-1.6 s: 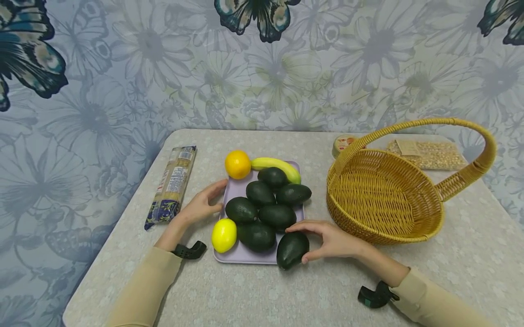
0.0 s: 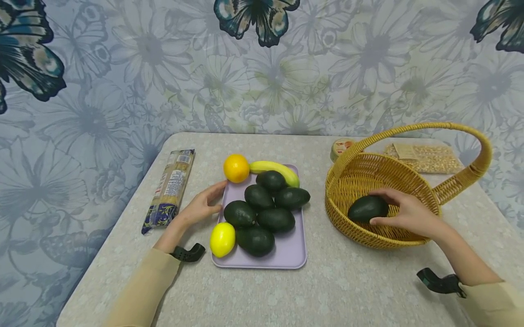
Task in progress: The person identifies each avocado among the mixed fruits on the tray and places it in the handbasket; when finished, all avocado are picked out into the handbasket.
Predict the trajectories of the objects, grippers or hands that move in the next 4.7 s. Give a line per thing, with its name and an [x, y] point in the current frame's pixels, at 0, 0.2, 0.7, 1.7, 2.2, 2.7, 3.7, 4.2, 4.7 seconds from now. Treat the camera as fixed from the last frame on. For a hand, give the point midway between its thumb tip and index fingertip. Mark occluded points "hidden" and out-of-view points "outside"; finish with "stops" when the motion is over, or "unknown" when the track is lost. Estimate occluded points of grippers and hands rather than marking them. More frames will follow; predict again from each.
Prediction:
dark green avocado: [368, 209] [367, 214] [365, 216] [365, 221] stops
dark green avocado: [276, 221] [276, 221] [276, 221] [276, 221] [275, 222] [276, 219] [364, 186] [359, 185] [354, 178]
right hand: [363, 208] [360, 211] [361, 209] [275, 215] [269, 222] [272, 218] [360, 183] [353, 182] [347, 176]

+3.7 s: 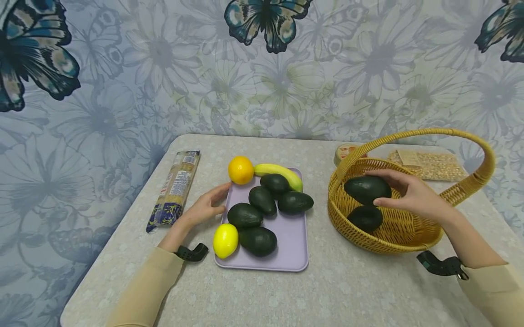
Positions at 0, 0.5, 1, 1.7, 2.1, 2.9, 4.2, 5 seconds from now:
dark green avocado: [368, 190] [362, 189] [358, 182] [350, 201] [351, 201] [351, 195] stops
right hand: [364, 188] [356, 186] [350, 180] [340, 198] [345, 193] [314, 198] [281, 199] [290, 202]

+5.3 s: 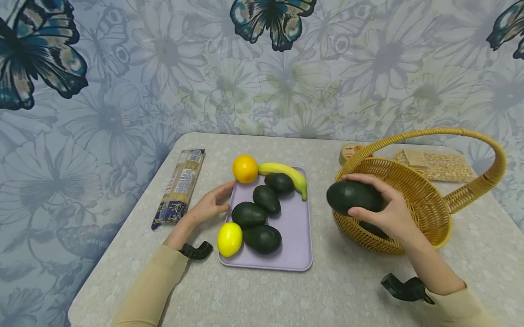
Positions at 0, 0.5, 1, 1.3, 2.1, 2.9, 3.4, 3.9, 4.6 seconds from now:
dark green avocado: [355, 197] [367, 202] [363, 206] [363, 209] [370, 222] stops
dark green avocado: [263, 239] [263, 239] [263, 239] [263, 239] [263, 239] [263, 239] [263, 237] [263, 235] [270, 221]
right hand: [341, 194] [353, 195] [348, 203] [349, 207] [344, 201] [265, 227] [261, 234] [261, 235] [269, 220]

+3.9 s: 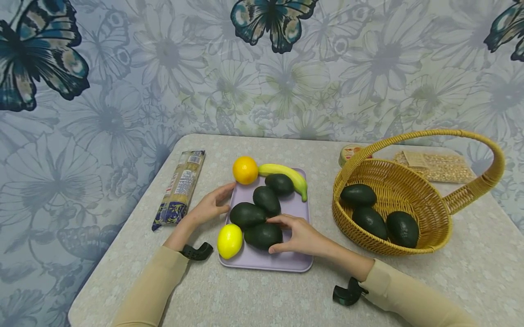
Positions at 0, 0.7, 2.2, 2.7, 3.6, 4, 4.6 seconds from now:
dark green avocado: [264, 235] [270, 221] [397, 198] [387, 199] [380, 199] stops
right hand: [261, 235] [269, 221] [394, 199] [383, 199] [382, 196] [385, 180] [263, 197]

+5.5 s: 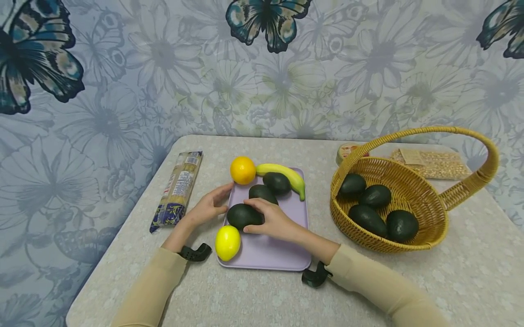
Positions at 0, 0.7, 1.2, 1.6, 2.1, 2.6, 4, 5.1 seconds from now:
dark green avocado: [245, 217] [248, 220] [274, 224] [345, 217] [389, 202] stops
dark green avocado: [263, 194] [263, 194] [263, 194] [263, 194] [263, 194] [263, 194] [263, 194] [257, 204]
right hand: [238, 215] [242, 218] [269, 221] [339, 213] [383, 201] [385, 201] [268, 181] [246, 202]

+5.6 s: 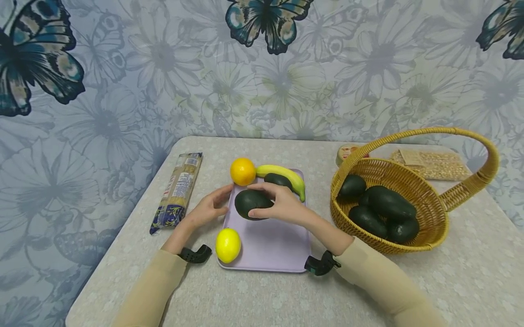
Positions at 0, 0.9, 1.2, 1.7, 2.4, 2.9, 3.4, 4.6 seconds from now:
dark green avocado: [253, 203] [417, 184] [414, 183] [408, 182] [400, 178] [390, 177] [386, 177] hidden
right hand: [243, 201] [401, 180] [404, 176] [397, 176] [390, 172] [388, 172] [391, 173] [359, 159]

